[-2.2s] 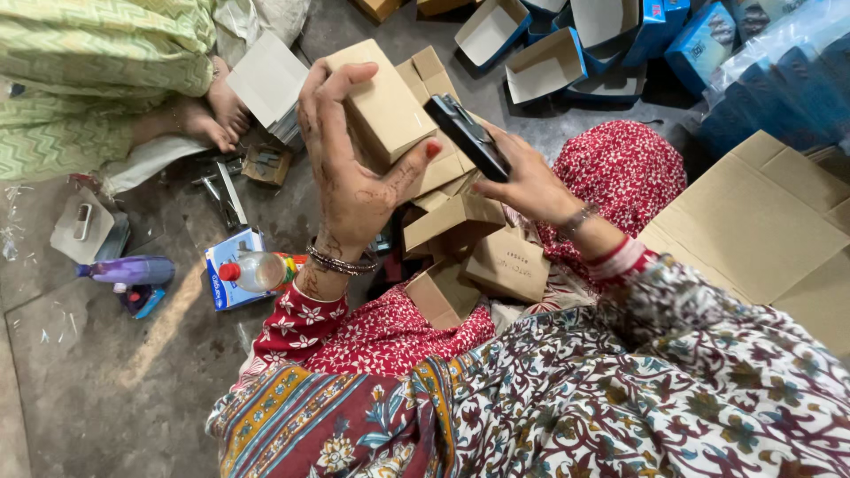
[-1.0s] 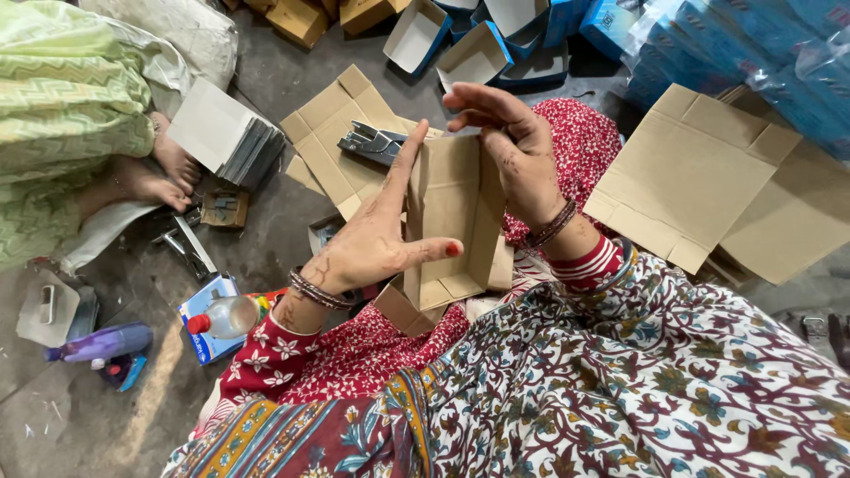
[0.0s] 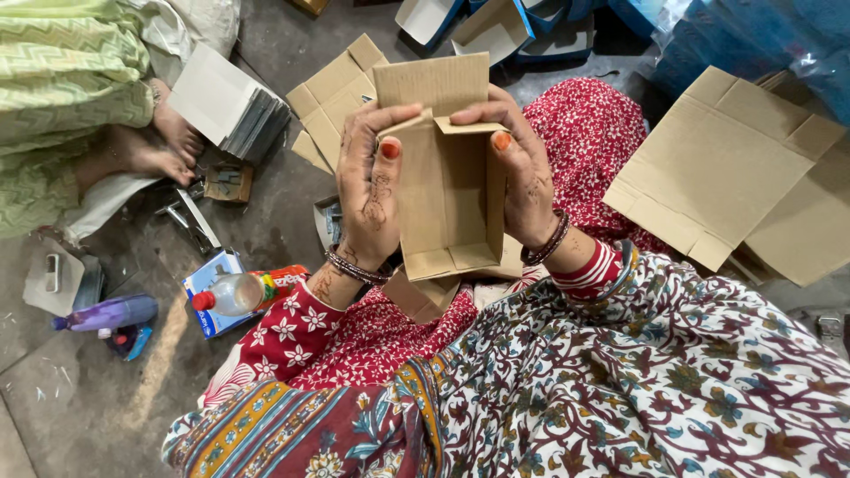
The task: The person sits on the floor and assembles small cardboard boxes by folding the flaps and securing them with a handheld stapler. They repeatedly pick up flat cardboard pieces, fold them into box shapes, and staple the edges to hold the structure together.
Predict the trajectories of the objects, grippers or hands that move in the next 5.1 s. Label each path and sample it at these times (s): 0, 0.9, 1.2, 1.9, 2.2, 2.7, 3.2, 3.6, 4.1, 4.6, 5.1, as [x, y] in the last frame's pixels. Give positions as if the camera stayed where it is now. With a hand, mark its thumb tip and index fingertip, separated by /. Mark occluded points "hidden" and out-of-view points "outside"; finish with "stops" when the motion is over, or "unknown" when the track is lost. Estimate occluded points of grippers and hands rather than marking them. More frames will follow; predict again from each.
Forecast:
black and steel plier stapler: [422, 156] [422, 156] [422, 156] [409, 137] [406, 132] [446, 113] [531, 211] [520, 211] [519, 209] [503, 206] [512, 251]
small brown cardboard box: [449, 179] [444, 206] [436, 206] [331, 182] [335, 177] [362, 186] [393, 178] [414, 182] [426, 182] [430, 185] [431, 195]
left hand: [392, 143]/[413, 114] [391, 153]/[413, 123] [389, 141]/[442, 125] [229, 153]/[290, 114] [242, 144]/[293, 104] [280, 173]/[333, 125] [365, 204]/[387, 138] [414, 221]/[424, 157] [439, 235]/[440, 170] [445, 234]/[437, 157] [442, 243]/[449, 166]
right hand: [506, 135]/[463, 121] [454, 152]/[465, 137] [447, 137]/[441, 108] [488, 47]/[412, 38] [416, 166]/[408, 105] [463, 118]/[446, 128] [575, 283]/[496, 237] [555, 281]/[496, 243] [540, 263]/[493, 248] [510, 272]/[493, 264] [544, 314]/[498, 266]

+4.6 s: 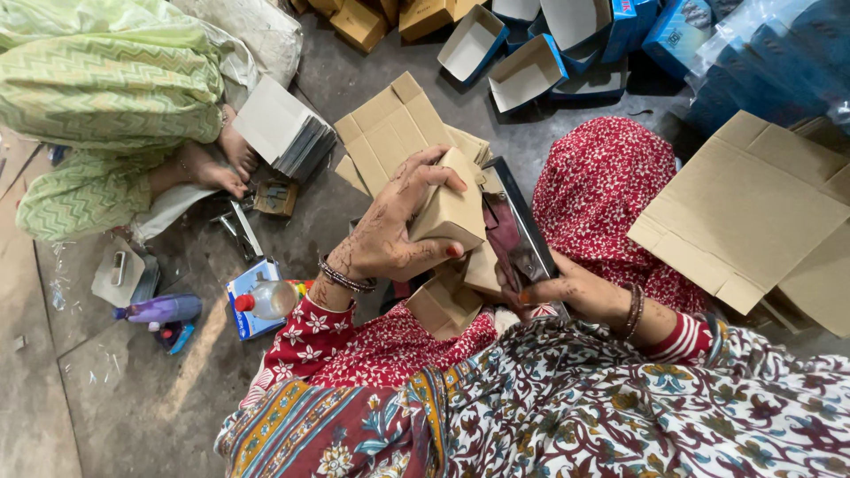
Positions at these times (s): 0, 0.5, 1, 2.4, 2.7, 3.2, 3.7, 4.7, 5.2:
black and steel plier stapler: [518, 232] [524, 275] [531, 260] [401, 148] [408, 145] [389, 144] [389, 154] stops
small brown cardboard box: [449, 210] [449, 219] [431, 222] [408, 257] stops
brown cardboard box blank: [390, 127] [390, 127] [390, 127] [379, 159] [383, 154] [286, 123] [410, 130] [416, 213] [409, 209]
left hand: [460, 255]/[456, 184] [457, 264]/[467, 193] [456, 229]/[458, 175] [384, 192]/[342, 159] [373, 182]/[375, 178] [280, 170]/[294, 175] [366, 174]/[378, 168] [386, 168]/[373, 138] [360, 178]/[365, 116]
right hand: [523, 296]/[508, 289] [556, 340]/[512, 290] [560, 325]/[512, 292] [436, 189]/[435, 171] [439, 177]/[440, 174] [437, 175]/[432, 128] [477, 80]/[460, 52] [425, 189]/[444, 137] [413, 151]/[431, 136]

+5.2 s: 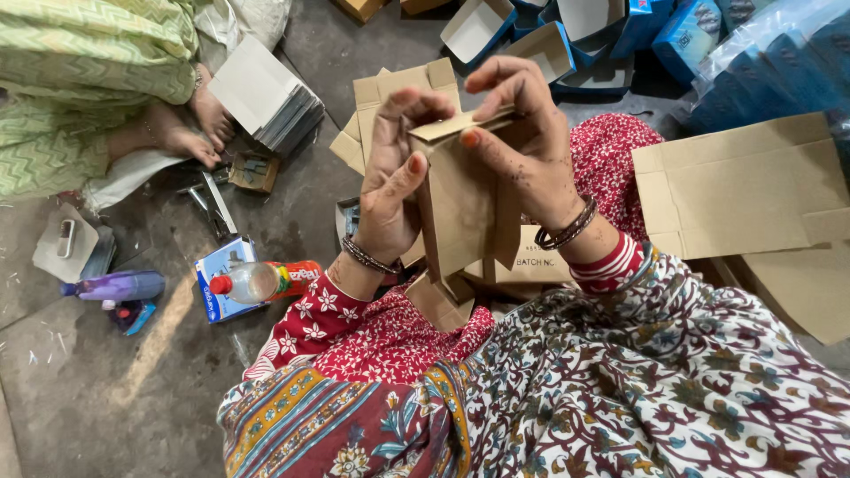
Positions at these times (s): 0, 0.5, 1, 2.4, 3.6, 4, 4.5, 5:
black and steel plier stapler: [451, 138] [451, 138] [458, 146] [545, 241] [498, 242] [437, 208] [365, 167] [365, 167]
brown cardboard box blank: [467, 199] [392, 191] [397, 202] [471, 217] [418, 171] [370, 132] [512, 123] [488, 233]
left hand: [415, 160]/[417, 95] [299, 165]/[358, 113] [314, 177]/[371, 123] [476, 284]/[489, 211] [457, 221]/[426, 154] [409, 183]/[306, 103] [446, 236]/[378, 106] [452, 223]/[491, 162]
right hand: [465, 138]/[483, 125] [444, 101]/[435, 67] [460, 171]/[469, 128] [552, 311]/[529, 299] [532, 279]/[502, 258] [443, 163]/[447, 143] [579, 90]/[554, 90] [538, 168]/[503, 165]

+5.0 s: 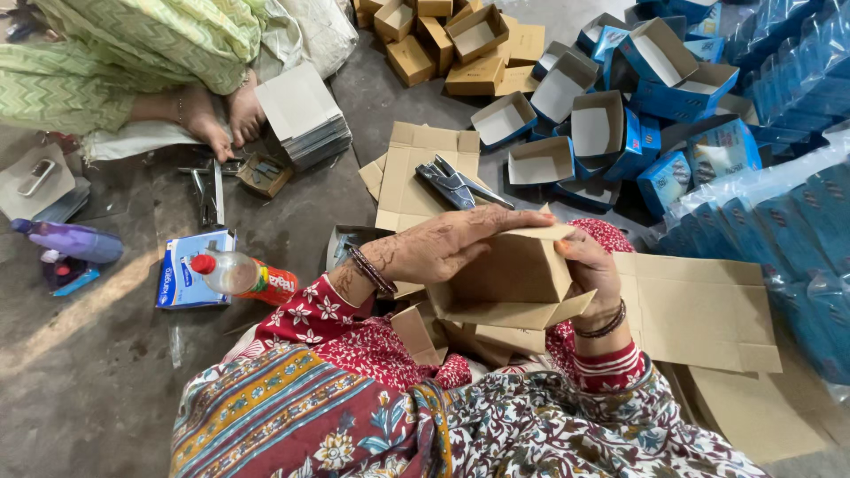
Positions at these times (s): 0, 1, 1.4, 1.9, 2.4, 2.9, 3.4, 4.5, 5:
black and steel plier stapler: [454, 186] [454, 186] [454, 186] [525, 208] [593, 230] [577, 274] [550, 290] [550, 321] [611, 291]
brown cardboard box blank: [511, 276] [498, 266] [479, 254] [448, 222] [452, 225] [469, 236] [478, 258] [477, 248] [489, 262]
left hand: [488, 256]/[550, 213] [510, 225]/[512, 172] [477, 208]/[504, 191] [433, 190]/[454, 150] [464, 228]/[478, 179] [496, 284]/[510, 217] [498, 306]/[524, 240] [499, 289]/[512, 231] [497, 270]/[511, 222]
right hand: [562, 236]/[532, 225] [529, 216]/[537, 206] [517, 191]/[523, 176] [475, 222]/[486, 185] [610, 292]/[539, 248] [585, 343]/[532, 300] [530, 351]/[516, 339] [549, 395]/[505, 346] [580, 361]/[551, 297]

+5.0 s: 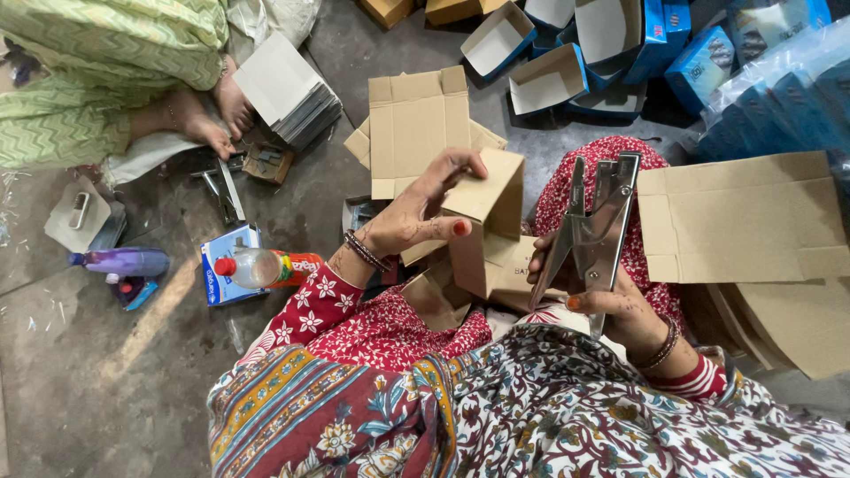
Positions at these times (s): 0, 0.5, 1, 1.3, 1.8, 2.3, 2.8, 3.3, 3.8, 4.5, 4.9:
black and steel plier stapler: [595, 232] [532, 198] [524, 204] [550, 255] [599, 199] [565, 194] [402, 214] [231, 168] [268, 126] [299, 142] [292, 149]
brown cardboard box blank: [483, 212] [548, 257] stops
left hand: [467, 232]/[481, 173] [517, 237]/[520, 192] [460, 208]/[472, 154] [505, 273]/[528, 218] [524, 260]/[547, 198] [537, 206]/[560, 148] [333, 151]/[384, 163] [251, 145]/[268, 134] [310, 125]/[270, 109] [318, 139]/[296, 111] [307, 147]/[290, 109]
right hand: [580, 307]/[546, 242] [523, 240]/[563, 163] [558, 258]/[547, 197] [594, 280]/[533, 235] [737, 116]/[684, 117] [663, 94]/[604, 98] [451, 70]/[453, 63] [386, 171]/[391, 156] [376, 145]/[385, 133] [392, 132]/[399, 121] [403, 130]/[409, 119]

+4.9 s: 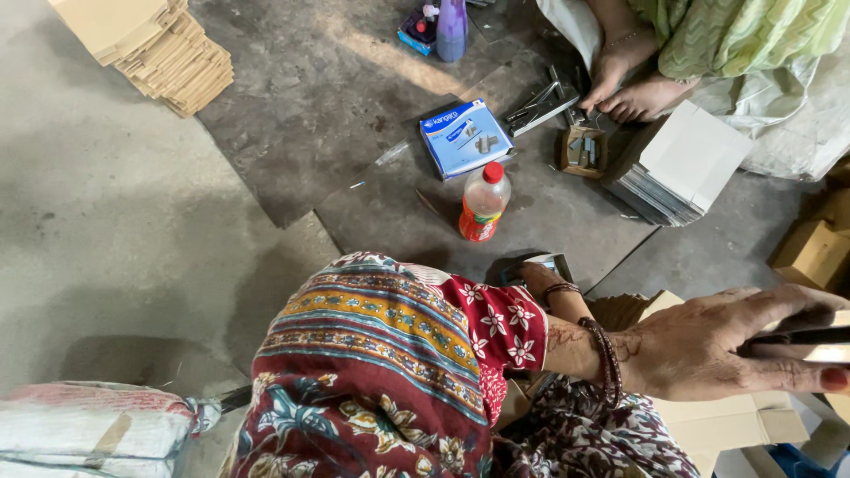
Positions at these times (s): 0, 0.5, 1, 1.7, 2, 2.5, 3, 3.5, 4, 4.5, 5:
black and steel plier stapler: [800, 339] [810, 360] [815, 398] [824, 464] outside outside outside outside outside outside outside
left hand: [828, 381]/[839, 310] [834, 390]/[849, 319] [767, 378]/[793, 329] [807, 469]/[834, 469] outside outside outside outside outside outside outside
right hand: [704, 324]/[716, 328] [568, 269]/[575, 265] [606, 265]/[611, 255] outside outside outside outside outside outside outside outside

